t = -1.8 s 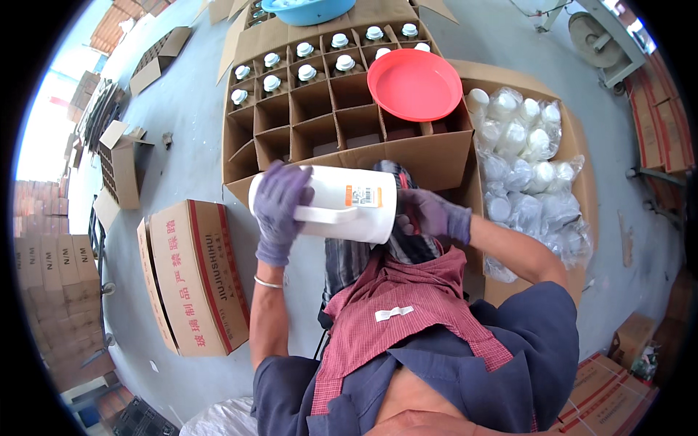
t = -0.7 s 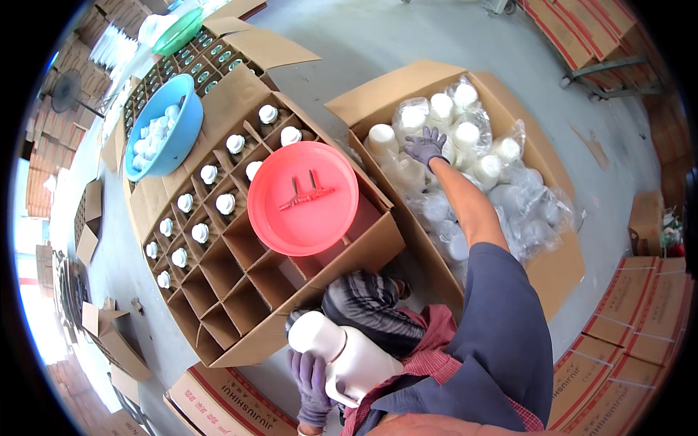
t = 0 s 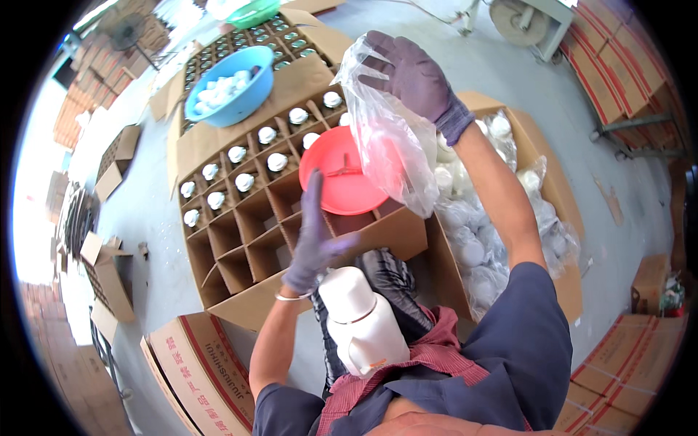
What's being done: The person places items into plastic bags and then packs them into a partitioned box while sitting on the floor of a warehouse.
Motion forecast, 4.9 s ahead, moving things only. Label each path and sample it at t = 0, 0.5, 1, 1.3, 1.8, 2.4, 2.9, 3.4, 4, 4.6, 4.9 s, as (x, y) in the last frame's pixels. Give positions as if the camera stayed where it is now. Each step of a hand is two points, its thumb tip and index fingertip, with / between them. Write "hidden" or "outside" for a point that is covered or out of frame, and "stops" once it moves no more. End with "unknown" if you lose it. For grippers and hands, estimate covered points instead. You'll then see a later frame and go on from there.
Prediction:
white thermos jug: (363, 325) (363, 325) (366, 329) (384, 334) (495, 256) (514, 158) (520, 161) stops
clear plastic bag: (390, 136) (324, 245) (360, 337) (387, 356) (518, 262) (521, 156) (526, 159) stops
white thermos jug: (425, 160) (425, 160) (425, 160) (425, 160) (425, 160) (425, 160) (425, 160) (425, 160) (437, 133) (299, 259) (330, 318)
white thermos cup lid: (424, 146) (424, 146) (424, 146) (424, 146) (424, 146) (424, 146) (424, 146) (424, 146) (472, 133) (413, 280) (360, 162)
left hand: (351, 222)/(322, 172) (295, 253)/(291, 235) (356, 398)/(357, 378) (412, 384)/(420, 368) (423, 335)/(434, 317) (425, 274)/(432, 259) (431, 277)/(438, 261) (432, 276)/(437, 259) (425, 280)/(431, 261) (224, 263)/(237, 232) (271, 300)/(290, 295)
right hand: (409, 41)/(368, 38) (379, 215)/(374, 194) (418, 348)/(413, 343) (426, 324)/(417, 303) (505, 236)/(505, 236) (504, 163)/(509, 162) (506, 188)/(511, 186) (453, 154)/(455, 143) (449, 144)/(463, 115) (414, 301)/(421, 300) (361, 183)/(361, 132)

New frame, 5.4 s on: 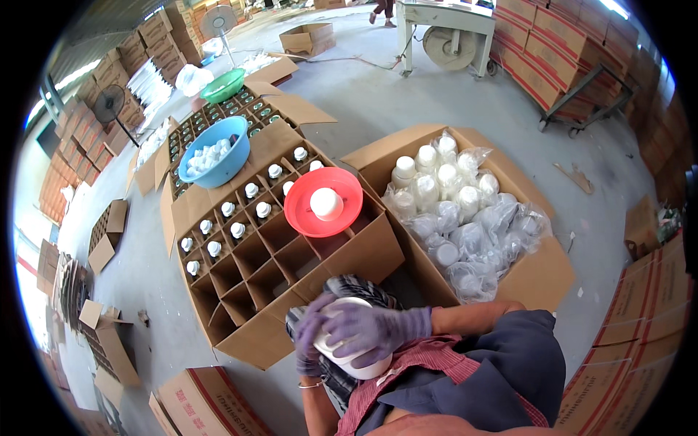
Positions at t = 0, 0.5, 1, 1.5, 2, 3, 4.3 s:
white thermos base with black center: (342, 325) (332, 324) (332, 324) (322, 320) (291, 290) (295, 233) (309, 216)
silver glass liner with white stopper: (316, 166) (316, 166) (316, 166) (316, 166) (316, 166) (316, 166) (304, 153)
left hand: (314, 319)/(331, 316) (305, 324)/(315, 311) (288, 348)/(300, 332) (339, 346)/(311, 306) (261, 303)/(292, 278) (338, 300)/(330, 270) (314, 242)/(300, 221)
right hand: (353, 364)/(338, 355) (342, 343)/(326, 329) (362, 318)/(342, 289) (344, 313)/(331, 294) (299, 297)/(286, 251) (291, 232)/(293, 217) (303, 146)/(306, 128)

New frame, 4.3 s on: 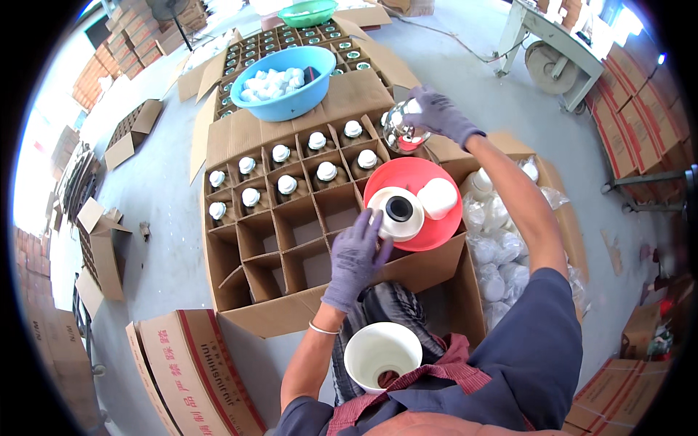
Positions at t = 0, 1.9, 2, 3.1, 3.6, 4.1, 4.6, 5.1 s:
white thermos jug: (383, 358) (348, 376) (351, 376) (396, 377) (397, 368) (397, 368) (399, 376) (416, 365)
white thermos base with black center: (396, 213) (404, 219) (404, 219) (404, 219) (389, 209) (403, 324) (400, 360) (441, 354)
silver glass liner with white stopper: (405, 126) (403, 410) (407, 406) (401, 362) (395, 357) (395, 357) hidden hidden
left hand: (383, 239)/(378, 210) (351, 372)/(342, 359) (349, 372)/(339, 357) (393, 366)/(401, 358) (397, 328)/(385, 305) (405, 352)/(423, 324) (398, 384)/(409, 347) (387, 347)/(387, 333)
right hand: (405, 117)/(413, 95) (377, 414)/(370, 378) (379, 412)/(374, 375) (407, 369)/(392, 346) (390, 217)/(376, 195) (406, 319)/(381, 295) (385, 327)/(370, 321) (444, 356)/(444, 334)

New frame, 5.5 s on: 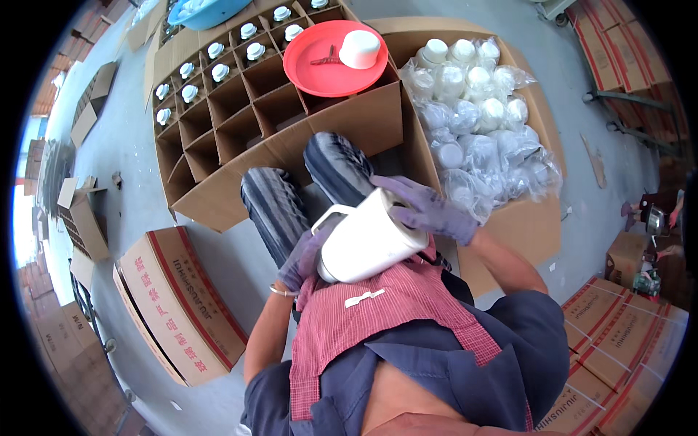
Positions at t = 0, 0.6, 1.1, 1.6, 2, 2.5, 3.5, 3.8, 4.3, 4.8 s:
white thermos jug: (369, 238) (371, 209) (354, 195) (242, 155) (267, 180) (299, 225) (277, 196) (255, 206) (232, 145) (310, 211)
white thermos cup lid: (360, 49) (360, 49) (360, 49) (360, 49) (360, 49) (360, 49) (360, 49) (339, 45) (281, 133) (308, 127)
white thermos base with black center: (404, 216) (414, 198) (392, 166) (214, 107) (256, 132) (292, 196) (277, 151) hidden hidden hidden
red two-pronged wrench: (326, 60) (326, 60) (326, 60) (326, 60) (323, 62) (310, 150) (310, 71) (323, 87) stops
left hand: (327, 230)/(343, 221) (342, 219)/(349, 193) (306, 191)/(315, 176) (219, 192)/(224, 171) (246, 193)/(233, 179) (282, 222)/(284, 196) (228, 218)/(199, 198) (237, 236)/(227, 216) (270, 181)/(257, 171) (280, 203)/(270, 199)
right hand: (395, 221)/(383, 189) (399, 145)/(377, 154) (382, 154)/(361, 132) (333, 62)/(332, 46) (322, 69)/(310, 59) (320, 174)/(288, 180) (307, 91)/(316, 89) (321, 70)/(320, 55) (302, 166)/(282, 107) (297, 114)/(288, 129)

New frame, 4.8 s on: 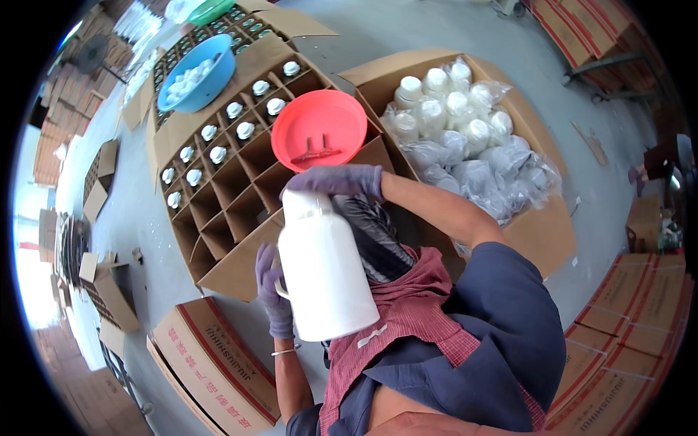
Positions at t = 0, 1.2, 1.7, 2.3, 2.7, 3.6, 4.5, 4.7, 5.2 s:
white thermos jug: (325, 275) (343, 278) (356, 283) (356, 283) (356, 283) (374, 268) (384, 91) (390, 107) (383, 101)
white thermos cup lid: (306, 203) (314, 233) (329, 244) (329, 244) (329, 244) (334, 240) (388, 73) (389, 94) (382, 93)
clear plastic bag: hidden (439, 101) (386, 37) (284, 123) (290, 187) (364, 254) (384, 82) (390, 97) (382, 95)
left hand: (296, 274)/(286, 271) (289, 205)/(300, 200) (291, 178)/(304, 166) (279, 133)/(286, 129) (253, 216)/(272, 213) (444, 318)/(461, 309) (386, 215)/(402, 210) (398, 214)/(415, 211) (392, 214)/(413, 217)
right hand: (294, 192)/(290, 206) (427, 96)/(433, 92) (391, 53)/(370, 45) (255, 120)/(257, 69) (346, 177)/(341, 155) (390, 265)/(400, 249) (376, 108)/(379, 112) (379, 132)/(385, 131) (409, 103)/(409, 81)

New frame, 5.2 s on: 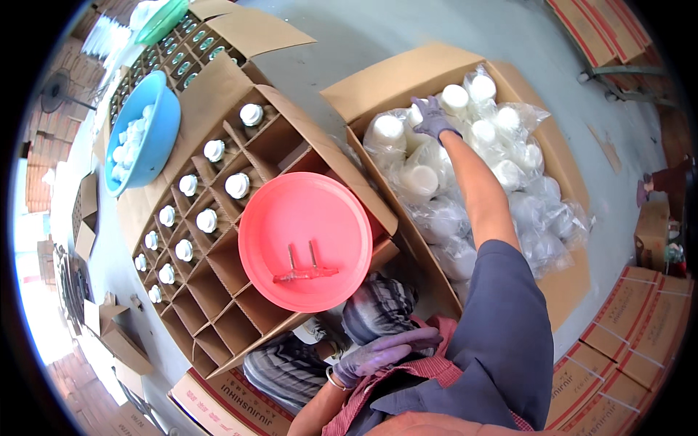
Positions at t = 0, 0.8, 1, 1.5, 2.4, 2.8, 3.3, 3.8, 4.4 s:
white thermos jug: (417, 130) (417, 130) (416, 122) (429, 114) (344, 411) (345, 413) (342, 417) stops
white thermos cup lid: (421, 113) (302, 263) (327, 256) stops
white thermos base with black center: hidden hidden hidden hidden (326, 391) (326, 397) (321, 400) (249, 381) (238, 389)
left hand: (407, 349)/(430, 333) (333, 292)/(325, 274) (340, 296)/(326, 271) (391, 337)/(395, 322) (285, 382)/(310, 370) (282, 411)/(296, 396) (313, 421)/(291, 394) (255, 400)/(250, 367) (294, 410)/(258, 409)
right hand: (414, 128)/(413, 98) (383, 159)/(376, 151) (407, 124)/(417, 111) (441, 103)/(448, 99) (345, 417)/(328, 405) (363, 395)/(345, 386) (344, 385)/(330, 357) (275, 385)/(238, 378) (260, 386)/(221, 379)

